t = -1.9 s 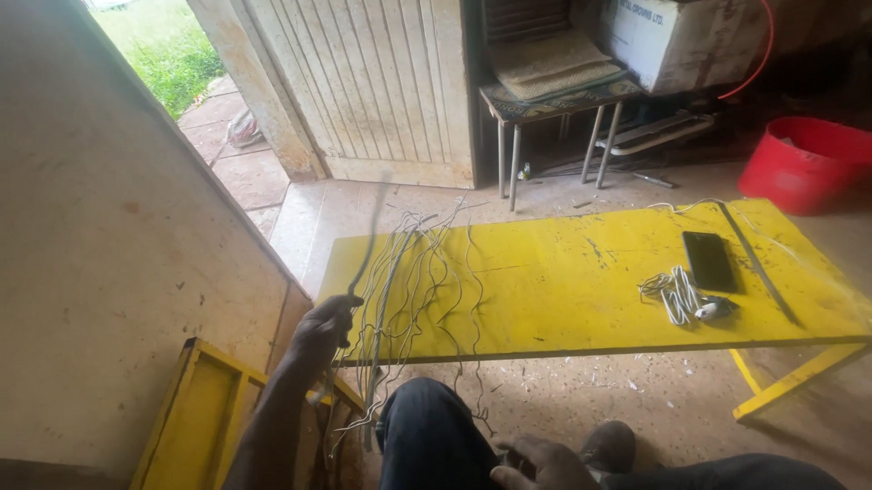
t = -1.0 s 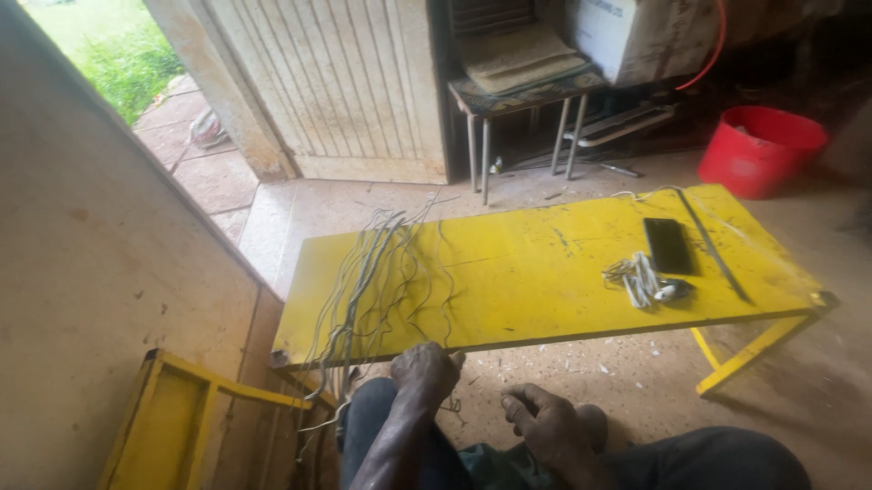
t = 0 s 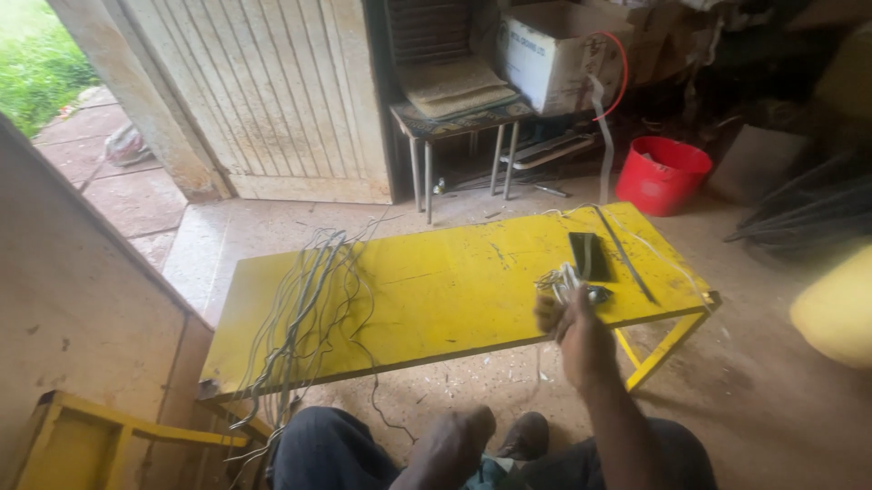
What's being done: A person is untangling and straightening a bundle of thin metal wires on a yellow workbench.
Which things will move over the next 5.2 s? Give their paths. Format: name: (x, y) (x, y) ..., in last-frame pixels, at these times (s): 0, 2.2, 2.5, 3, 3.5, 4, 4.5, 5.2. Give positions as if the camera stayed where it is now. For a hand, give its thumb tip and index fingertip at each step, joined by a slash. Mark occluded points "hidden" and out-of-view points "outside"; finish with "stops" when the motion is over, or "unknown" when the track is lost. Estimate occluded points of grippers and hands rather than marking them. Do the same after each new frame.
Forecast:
thin kinked wire: (587, 259) (560, 368) (564, 372) (524, 390) (534, 413) (517, 399) (480, 409) (537, 402)
left hand: (478, 420)/(486, 421) (478, 389)/(478, 375) (473, 388)/(472, 403) (485, 372)/(481, 407) (461, 340)/(508, 353) (473, 345)/(509, 368) (424, 345)/(449, 364) (491, 427)/(503, 437)
right hand: (584, 290)/(548, 296) (605, 376)/(648, 409) (597, 389)/(627, 405) (533, 385)/(558, 404) (547, 418)/(548, 446) (528, 393)/(531, 427) (485, 409)/(492, 441) (546, 393)/(570, 410)

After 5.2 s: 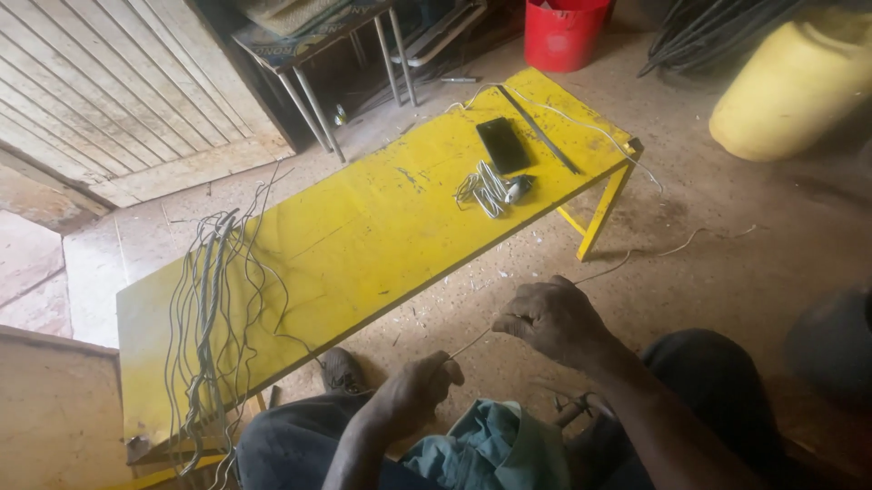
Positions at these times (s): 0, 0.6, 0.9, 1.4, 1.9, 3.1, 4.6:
thin kinked wire: (484, 333) (422, 321) (445, 306) (405, 375) (445, 338) (377, 342) (435, 336)
left hand: (446, 374)/(461, 380) (356, 319)/(381, 332) (325, 304)/(373, 288) (272, 339)/(330, 361) (412, 359)/(415, 342) (318, 319)/(379, 335) (436, 353)/(441, 362)
right hand: (490, 320)/(519, 327) (440, 334)/(435, 311) (480, 309)/(481, 316) (425, 376)/(437, 404) (482, 326)/(516, 335) (436, 351)/(437, 354) (478, 309)/(500, 291)

